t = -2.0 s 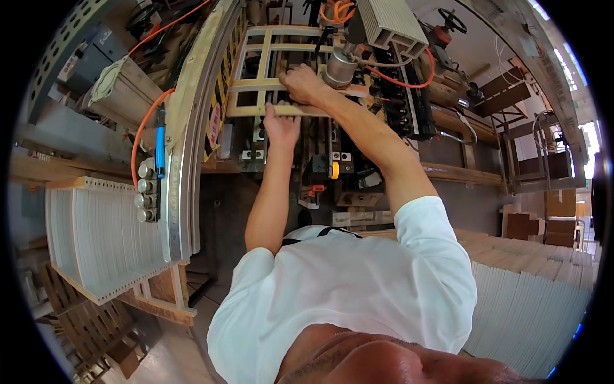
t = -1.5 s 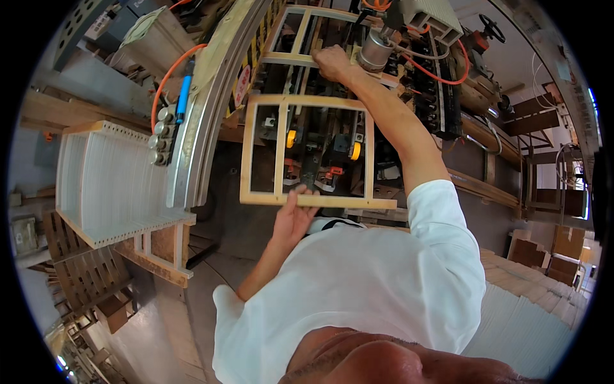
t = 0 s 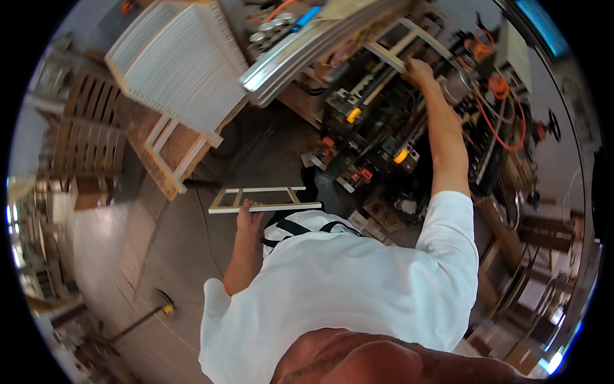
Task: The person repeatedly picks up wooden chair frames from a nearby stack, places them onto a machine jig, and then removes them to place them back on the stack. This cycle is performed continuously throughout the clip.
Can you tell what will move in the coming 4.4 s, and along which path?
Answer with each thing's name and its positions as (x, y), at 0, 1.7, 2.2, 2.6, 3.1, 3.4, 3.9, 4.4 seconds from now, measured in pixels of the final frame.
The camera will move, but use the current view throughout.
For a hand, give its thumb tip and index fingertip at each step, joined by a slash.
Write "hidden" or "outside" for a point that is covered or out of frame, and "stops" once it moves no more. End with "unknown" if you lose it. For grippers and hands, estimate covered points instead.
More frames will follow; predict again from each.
wooden chair frame: (261, 199) (181, 143) (168, 145) (163, 147) (166, 140) (153, 153) (127, 151) (131, 141)
left hand: (247, 200)/(251, 200) (167, 146)/(162, 151) (192, 166)/(191, 160) (189, 171)/(187, 164) (195, 163)/(192, 155) (177, 176)/(173, 169) (143, 159)/(141, 155) (148, 149)/(146, 148)
right hand: (405, 75)/(409, 67) (318, 241)/(326, 239) (301, 222)/(306, 218) (313, 237)/(316, 234) (299, 229)/(300, 224) (270, 211)/(276, 212) (198, 159)/(207, 165) (206, 166)/(207, 167)

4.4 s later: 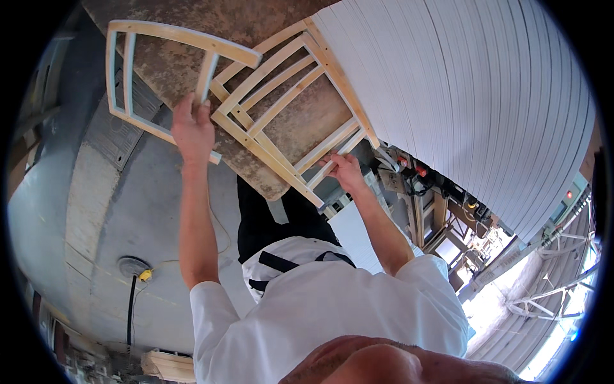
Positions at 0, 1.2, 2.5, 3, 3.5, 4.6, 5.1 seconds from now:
wooden chair frame: (169, 84) (181, 112) (315, 126) (320, 130) (359, 144) stops
wooden chair frame: hidden hidden hidden (425, 295) (416, 289) (494, 204) (496, 205)
wooden chair frame: (293, 120) (297, 106) hidden hidden hidden hidden hidden
left hand: (204, 102)/(193, 95) (214, 128)/(204, 109) (317, 139)/(316, 127) (314, 137)/(312, 127) (354, 160)/(364, 141) (479, 173)/(476, 169) (478, 171)/(476, 166)
right hand: (332, 156)/(328, 154) (331, 131)/(320, 149) (360, 225)/(356, 228) (394, 240)/(396, 235) (396, 293)/(397, 295) (467, 211)/(474, 209) (468, 210)/(474, 207)

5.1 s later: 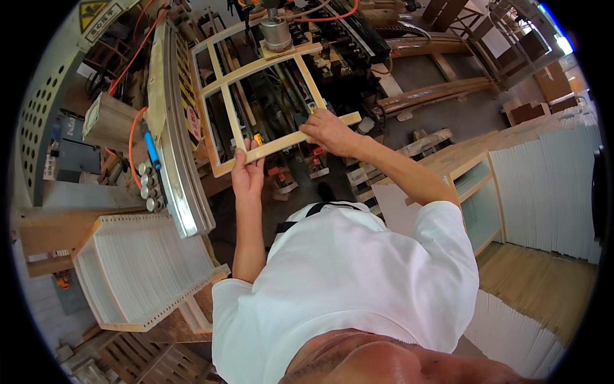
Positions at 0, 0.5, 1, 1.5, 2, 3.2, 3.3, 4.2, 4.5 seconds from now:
wooden chair frame: (235, 53) (235, 53) (235, 53) (235, 53) hidden (282, 181) (281, 199) (288, 251) (290, 266)
wooden chair frame: (267, 108) (270, 100) (264, 104) (248, 62) (235, 50) (225, 56) stops
left hand: (237, 151)/(242, 142) (237, 157)/(241, 148) (240, 155)/(242, 147) (216, 103)/(226, 98) (227, 84)/(245, 80) (284, 233)/(294, 221) (284, 247)/(293, 235) (277, 268)/(283, 264) (283, 282)/(286, 278)
right hand: (312, 143)/(305, 131) (310, 142)/(303, 131) (315, 140)/(304, 128) (267, 85)/(261, 81) (244, 73)/(242, 71) (241, 75)/(233, 72) stops

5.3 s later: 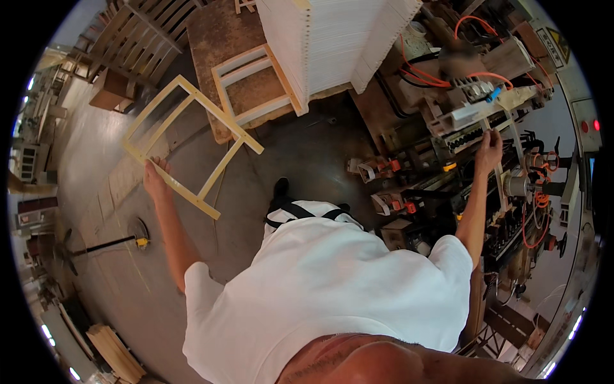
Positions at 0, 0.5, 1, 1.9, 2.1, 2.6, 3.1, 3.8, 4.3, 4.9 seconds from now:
wooden chair frame: (187, 144) (246, 86) (250, 86) (262, 91) stops
wooden chair frame: (504, 154) (513, 166) stops
wooden chair frame: hidden hidden (369, 363) (375, 358) (376, 359) (426, 312) (456, 229) (476, 177) (481, 177) (481, 177)
left hand: (151, 162)/(158, 157) (214, 80)/(220, 84) (265, 117)/(258, 110) (320, 175)/(323, 167) (351, 212)/(356, 205) (408, 278)/(406, 279) (428, 198)/(432, 205) (450, 155)/(454, 159) stops
right hand: (487, 132)/(493, 129) (358, 228)/(360, 226) (331, 253)/(336, 253) (354, 348)/(355, 353) (352, 349)/(357, 353) (380, 317)/(393, 320) (412, 253)/(426, 251) (446, 204)/(456, 198) stops

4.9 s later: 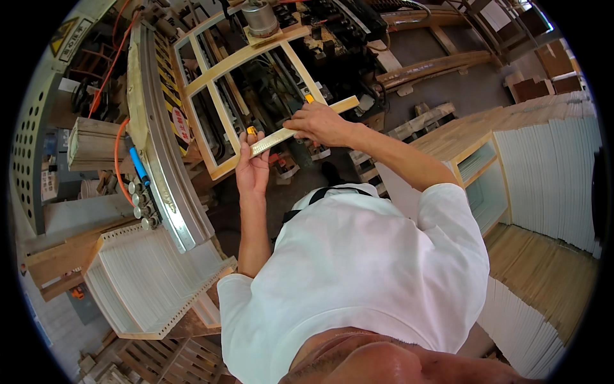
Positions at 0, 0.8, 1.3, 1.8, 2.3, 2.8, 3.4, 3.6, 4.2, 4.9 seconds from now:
wooden chair frame: (221, 46) (221, 46) (228, 58) (237, 72) (248, 89) (289, 174) (307, 251) (299, 241) (303, 243) (290, 351)
wooden chair frame: (255, 98) (250, 101) (218, 53) (215, 43) (212, 41) (211, 47) (211, 47) (214, 49) (217, 43) (215, 48)
left hand: (243, 144)/(246, 132) (244, 138)/(246, 127) (215, 90)/(225, 83) (214, 75)/(234, 69) (243, 116)/(255, 105) (296, 222)/(306, 210) (296, 261)/(301, 260) (290, 254)/(294, 251) (293, 263)/(296, 259) (311, 375)/(308, 369)
right hand: (299, 136)/(288, 125) (298, 130)/(287, 120) (256, 64)/(249, 62) (241, 56)/(236, 53) (241, 56)/(234, 55) (233, 59)/(225, 58) (229, 63)/(219, 60) (228, 64)/(219, 63) (230, 61)/(226, 62) (216, 65)/(208, 52)

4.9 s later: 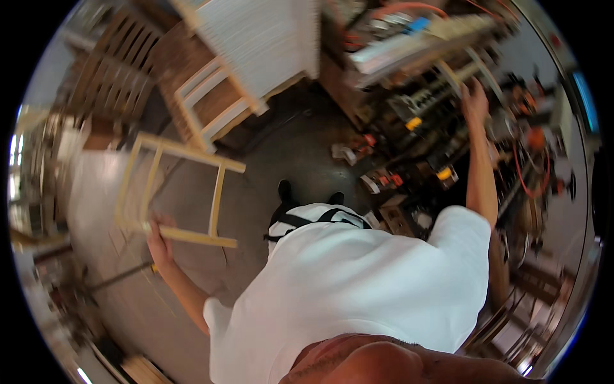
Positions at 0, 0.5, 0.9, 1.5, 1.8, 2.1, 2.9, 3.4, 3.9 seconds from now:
wooden chair frame: (175, 190) (199, 115) (216, 104) (211, 102) stops
wooden chair frame: (477, 84) (479, 102) stops
wooden chair frame: hidden hidden hidden (378, 346) (378, 346) (378, 346) (415, 289) (427, 182) (443, 126)
left hand: (151, 221)/(157, 216) (162, 123)/(171, 123) (183, 106)/(180, 113) (232, 122)/(229, 117) (228, 117)/(224, 107) (258, 135)/(257, 121) (376, 261)/(382, 262) (385, 151)/(391, 158) (397, 104)/(403, 110)
right hand: (462, 84)/(470, 77) (354, 179)/(356, 175) (341, 245)/(347, 244) (318, 227)/(327, 222) (344, 255)/(355, 252) (368, 330)/(376, 338) (363, 307)/(375, 309) (384, 219)/(400, 213) (415, 162)/(424, 154)

